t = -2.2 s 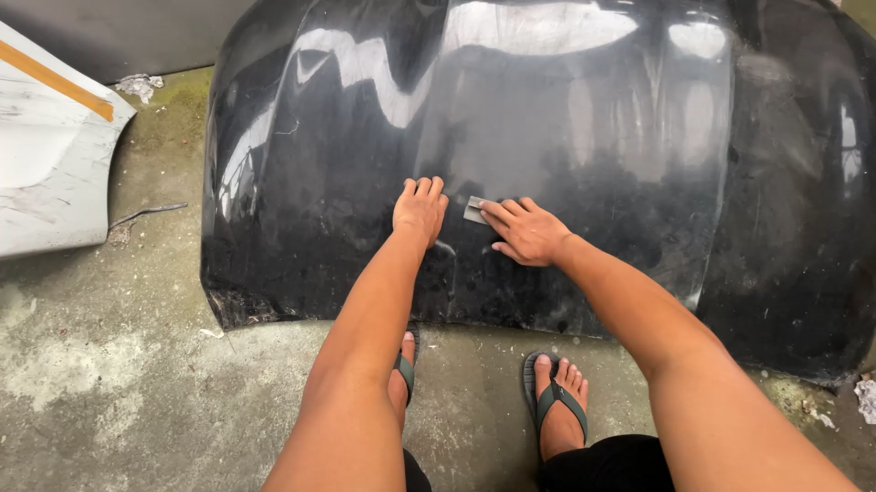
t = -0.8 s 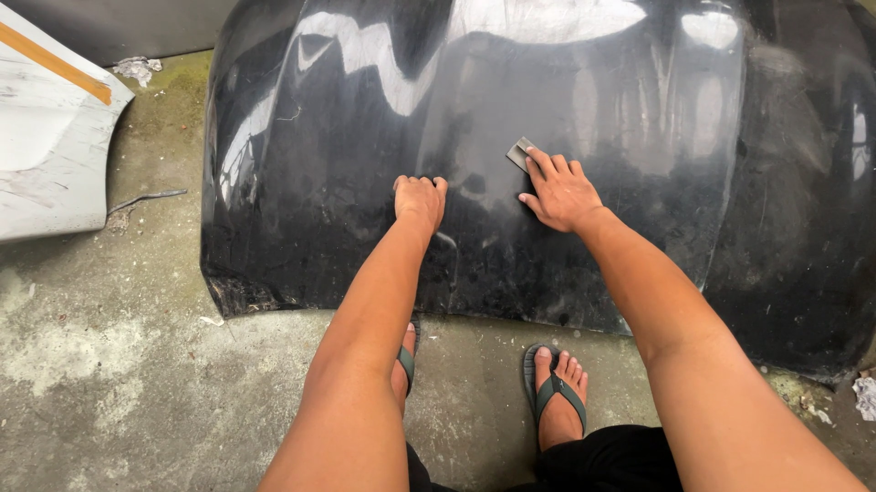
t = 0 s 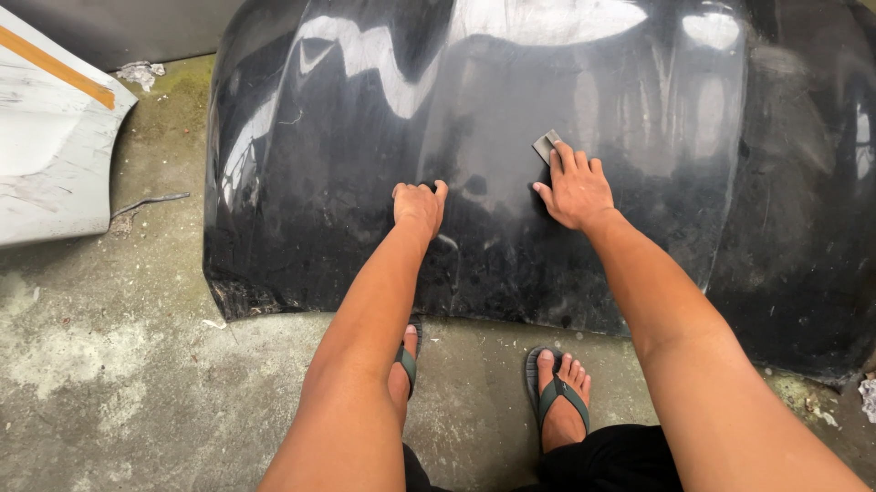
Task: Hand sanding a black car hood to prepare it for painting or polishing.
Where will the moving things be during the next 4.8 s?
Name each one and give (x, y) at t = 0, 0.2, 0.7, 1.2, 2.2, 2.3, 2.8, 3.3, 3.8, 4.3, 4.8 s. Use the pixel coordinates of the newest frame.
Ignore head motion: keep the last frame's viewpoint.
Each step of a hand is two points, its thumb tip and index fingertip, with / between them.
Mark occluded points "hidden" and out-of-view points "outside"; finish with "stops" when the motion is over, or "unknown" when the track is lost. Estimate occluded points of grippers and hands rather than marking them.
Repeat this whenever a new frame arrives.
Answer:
gray sanding block: (549, 146) (537, 139) (470, 187) (603, 139) (592, 134) (596, 134) (467, 193) (540, 152) (480, 221) stops
left hand: (425, 219)/(437, 187) (421, 219)/(435, 187) (416, 219)/(435, 186) (420, 213)/(435, 182) (421, 216)/(436, 185) (421, 217)/(436, 185) (420, 220)/(437, 187) (419, 224)/(438, 189) (417, 228)/(437, 192) stops
right hand: (537, 186)/(556, 155) (521, 179)/(543, 146) (483, 216)/(477, 186) (573, 177)/(606, 148) (570, 179)/(598, 145) (571, 179)/(602, 146) (484, 228)/(475, 198) (549, 193)/(550, 160) (494, 221)/(498, 221) (490, 232)/(483, 226) (480, 223)/(485, 215)

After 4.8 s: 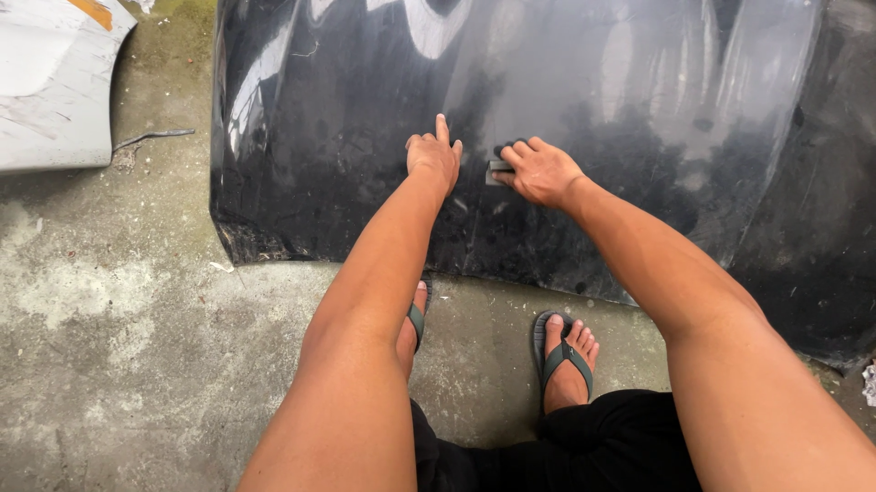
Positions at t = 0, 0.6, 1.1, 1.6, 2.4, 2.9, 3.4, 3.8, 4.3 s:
gray sanding block: (498, 172) (499, 177) (515, 126) (507, 161) (515, 143) (501, 132) (505, 136) (512, 135) (522, 115)
right hand: (499, 180)/(505, 172) (507, 188)/(502, 182) (524, 145)/(513, 129) (513, 172)/(509, 165) (517, 156)/(525, 156) (518, 144)/(499, 138) (524, 148)/(502, 142) (515, 150)/(533, 147) (543, 133)/(519, 121)

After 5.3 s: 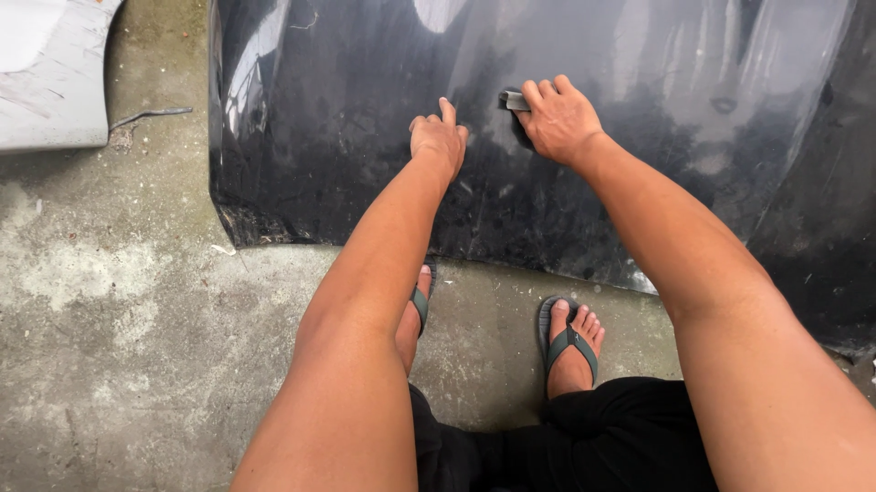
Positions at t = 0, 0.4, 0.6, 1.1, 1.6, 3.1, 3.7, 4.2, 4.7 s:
gray sanding block: (515, 101) (533, 105) (553, 85) (604, 66) (566, 61) (541, 87) (531, 105) (565, 78) (544, 66)
right hand: (526, 116)/(524, 109) (546, 120)/(534, 110) (558, 103)/(556, 97) (610, 96)/(598, 72) (570, 98)/(562, 61) (561, 97)/(563, 87) (555, 102)/(552, 105) (588, 88)/(589, 85) (550, 82)/(562, 79)

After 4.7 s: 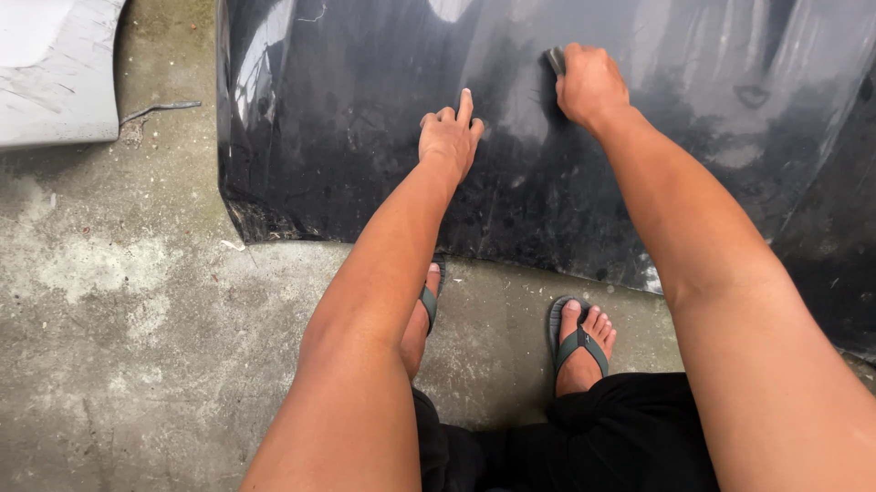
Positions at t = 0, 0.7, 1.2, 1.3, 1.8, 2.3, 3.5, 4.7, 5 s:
gray sanding block: (557, 61) (577, 75) (525, 78) (533, 64) (588, 74) (577, 72) (577, 74) (576, 68) (582, 90)
right hand: (563, 78)/(576, 75) (588, 92)/(595, 84) (539, 79)/(543, 78) (544, 71)/(549, 65) (567, 102)/(610, 74) (564, 92)/(599, 71) (568, 92)/(594, 80) (572, 66)/(593, 60) (567, 101)/(601, 102)

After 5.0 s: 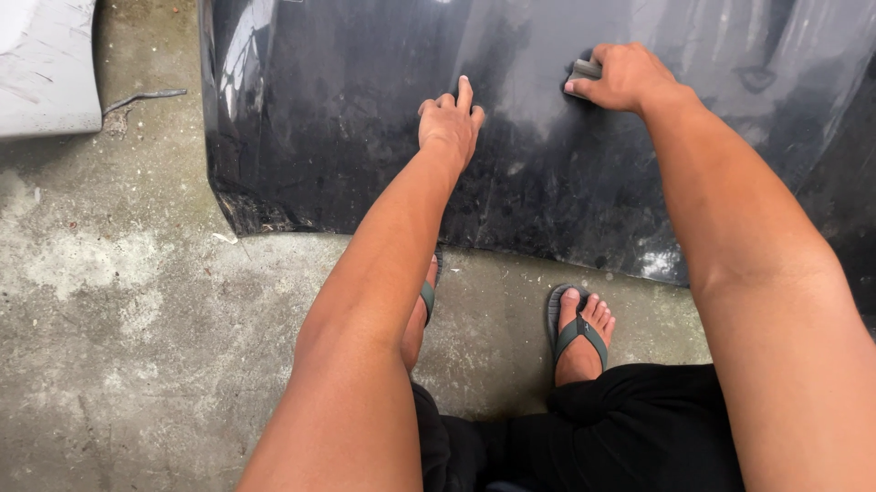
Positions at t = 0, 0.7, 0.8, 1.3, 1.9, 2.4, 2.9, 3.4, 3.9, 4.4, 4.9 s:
gray sanding block: (583, 72) (574, 62) (580, 51) (572, 74) (586, 34) (555, 62) (585, 50) (574, 67) (594, 56) (583, 67) (562, 95)
right hand: (568, 85)/(602, 85) (569, 71)/(595, 65) (575, 59)/(602, 53) (563, 81)/(591, 88) (587, 41)/(601, 36) (563, 81)/(568, 63) (603, 85)/(585, 49) (597, 101)/(577, 68) (607, 101)/(595, 57) (599, 105)/(583, 67) (589, 118)/(561, 95)

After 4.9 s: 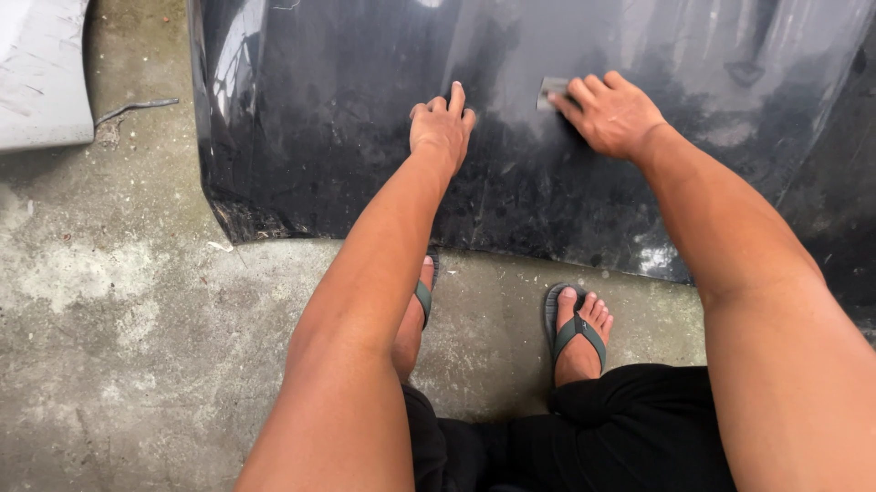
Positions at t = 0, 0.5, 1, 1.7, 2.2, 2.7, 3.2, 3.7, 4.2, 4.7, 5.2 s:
gray sanding block: (553, 93) (569, 67) (561, 91) (528, 77) (570, 42) (621, 27) outside (605, 18) (675, 35) (723, 10) outside
left hand: (443, 158)/(467, 109) (437, 160)/(462, 107) (443, 158)/(468, 109) (437, 157)/(464, 105) (438, 158)/(461, 105) (434, 160)/(471, 97) (422, 131)/(469, 73) (469, 111)/(525, 53) (424, 122)/(479, 43) (445, 115)/(503, 44) (460, 112)/(499, 64)
right hand: (580, 115)/(552, 93) (585, 108)/(568, 69) (591, 110)/(551, 91) (549, 127)/(524, 79) (574, 91)/(576, 39) (610, 71)/(627, 17) (617, 2)/outside (576, 43)/(623, 22) (638, 61)/(654, 49) (677, 39)/(707, 47) outside

